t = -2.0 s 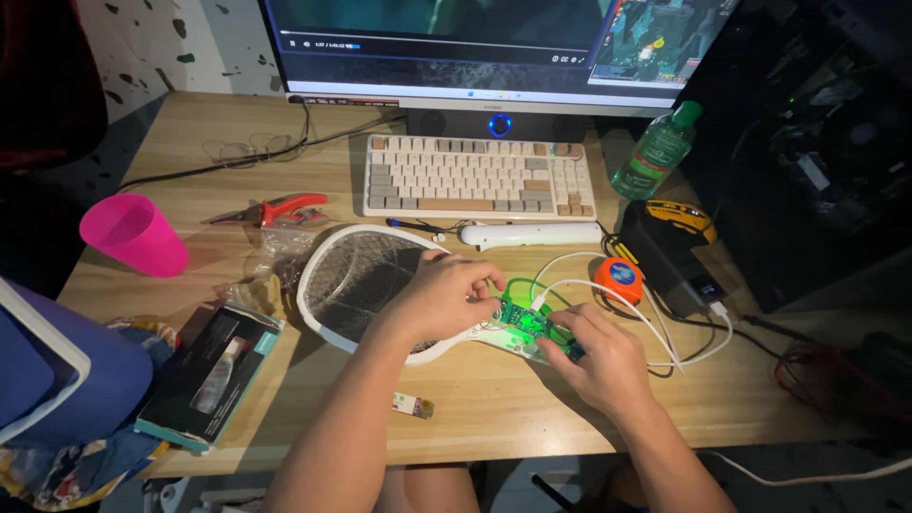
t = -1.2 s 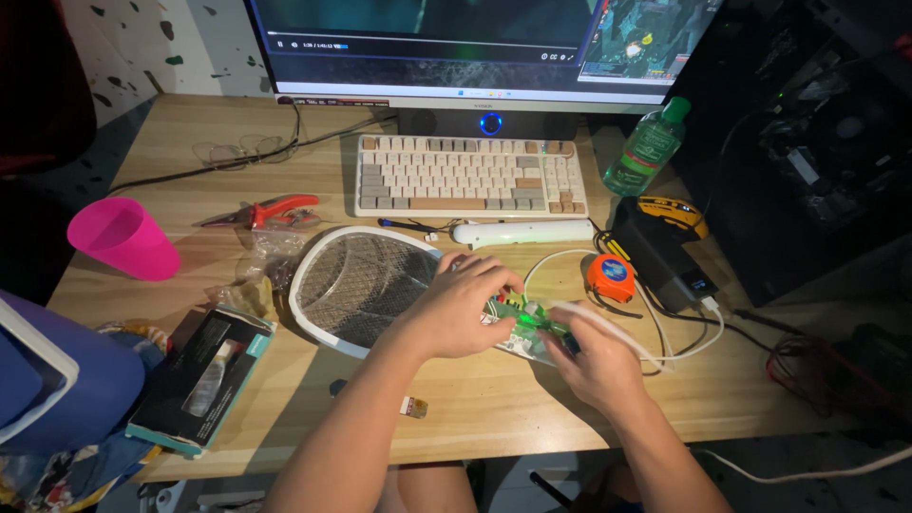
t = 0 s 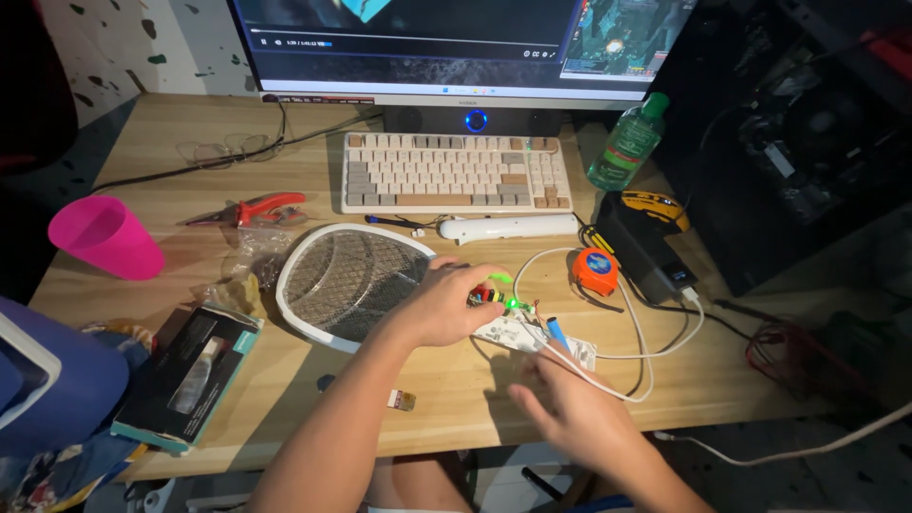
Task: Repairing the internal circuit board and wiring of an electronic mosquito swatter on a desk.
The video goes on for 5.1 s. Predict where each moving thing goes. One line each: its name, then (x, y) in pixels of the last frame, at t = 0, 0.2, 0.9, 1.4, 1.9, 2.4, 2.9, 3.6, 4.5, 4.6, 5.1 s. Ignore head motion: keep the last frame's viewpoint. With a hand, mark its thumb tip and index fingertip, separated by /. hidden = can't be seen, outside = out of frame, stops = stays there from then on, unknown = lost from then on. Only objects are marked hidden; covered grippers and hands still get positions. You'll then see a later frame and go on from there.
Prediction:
right hand: (516, 393)/(533, 368) (528, 445)/(537, 434) (534, 330)/(534, 299) (532, 326)/(534, 300) (532, 325)/(530, 297) (533, 325)/(533, 299) (532, 327)/(532, 300) (527, 327)/(525, 299) (527, 324)/(529, 295) stops

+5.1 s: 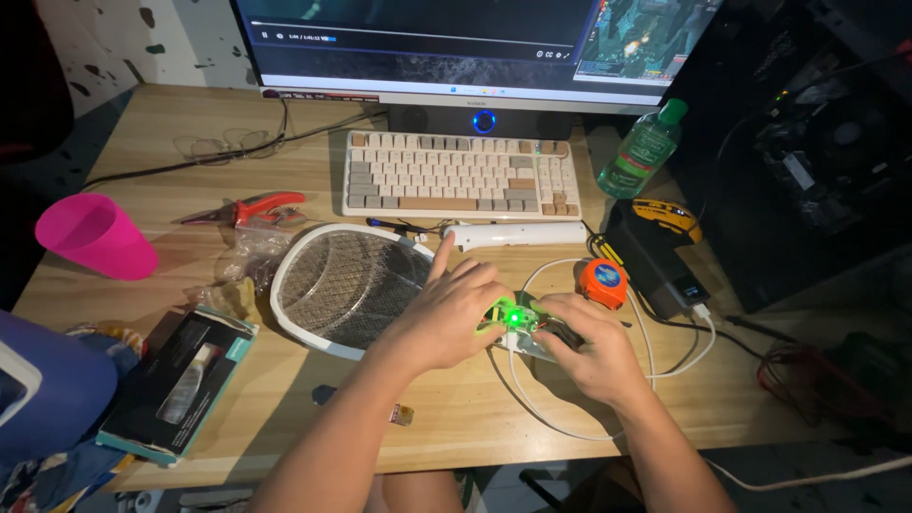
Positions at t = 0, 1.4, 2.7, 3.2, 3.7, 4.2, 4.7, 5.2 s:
white USB charging cable: (604, 440) (604, 440) (654, 404) stops
right hand: (538, 339)/(538, 308) (533, 340)/(534, 306) (512, 350)/(525, 337) (512, 348)/(525, 339) stops

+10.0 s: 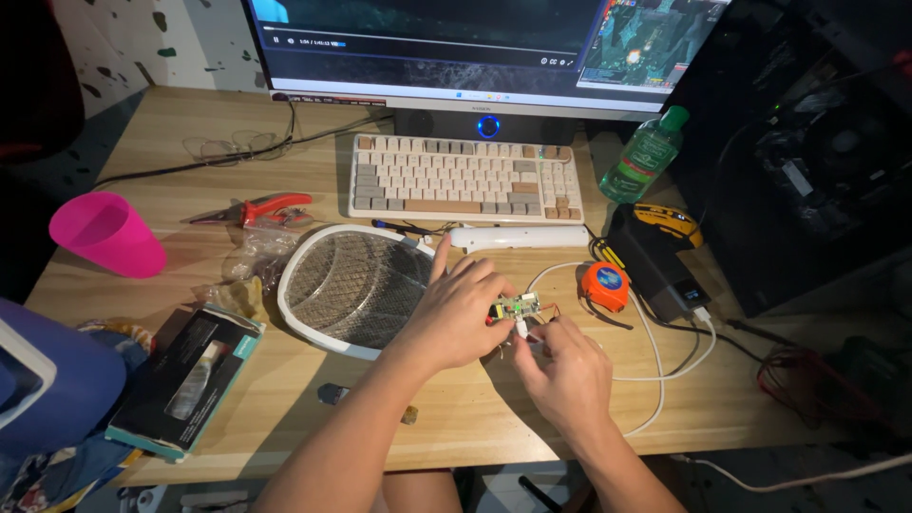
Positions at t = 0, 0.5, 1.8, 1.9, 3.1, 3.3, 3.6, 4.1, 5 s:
right hand: (518, 339)/(536, 338) (672, 298)/(720, 279) (668, 314)/(704, 282) (669, 313)/(704, 281) (519, 340)/(542, 333) stops

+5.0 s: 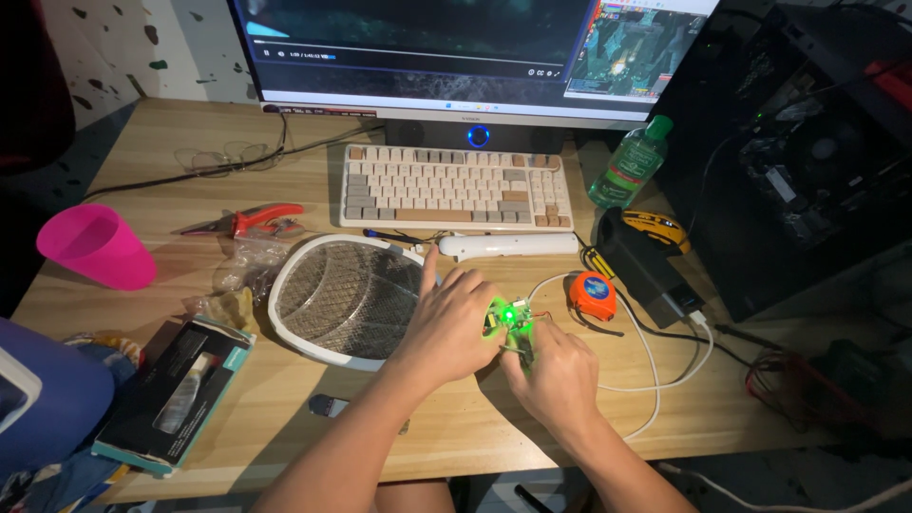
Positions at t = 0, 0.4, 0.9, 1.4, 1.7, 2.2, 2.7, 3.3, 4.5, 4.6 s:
white USB charging cable: (657, 405) (657, 404) (659, 407) (658, 407) (658, 408) (600, 438) stops
right hand: (506, 351)/(528, 344) (509, 351)/(528, 343) (509, 345)/(526, 344) (506, 349)/(523, 346) (506, 353)/(517, 341) (538, 334)/(536, 293) (525, 339)/(527, 306) (516, 342)/(508, 319) (529, 314)/(526, 314) (528, 312)/(526, 312)

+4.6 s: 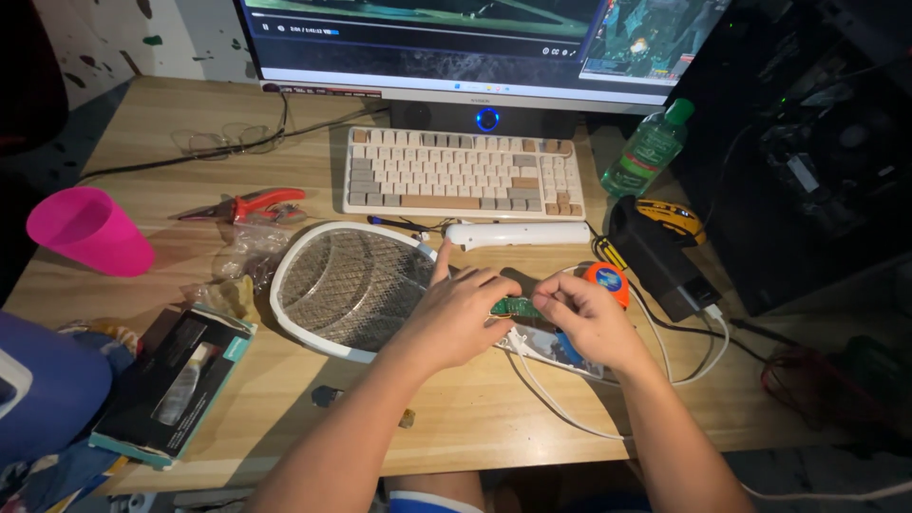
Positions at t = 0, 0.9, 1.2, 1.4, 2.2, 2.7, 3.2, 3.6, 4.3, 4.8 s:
right hand: (538, 304)/(537, 304) (538, 301)/(532, 299) (538, 302)/(530, 301) (538, 315)/(535, 302) (534, 346)/(533, 310) (538, 335)/(530, 317) (540, 294)/(524, 298) (542, 291)/(526, 297) (544, 308)/(539, 297) (543, 339)/(540, 326)

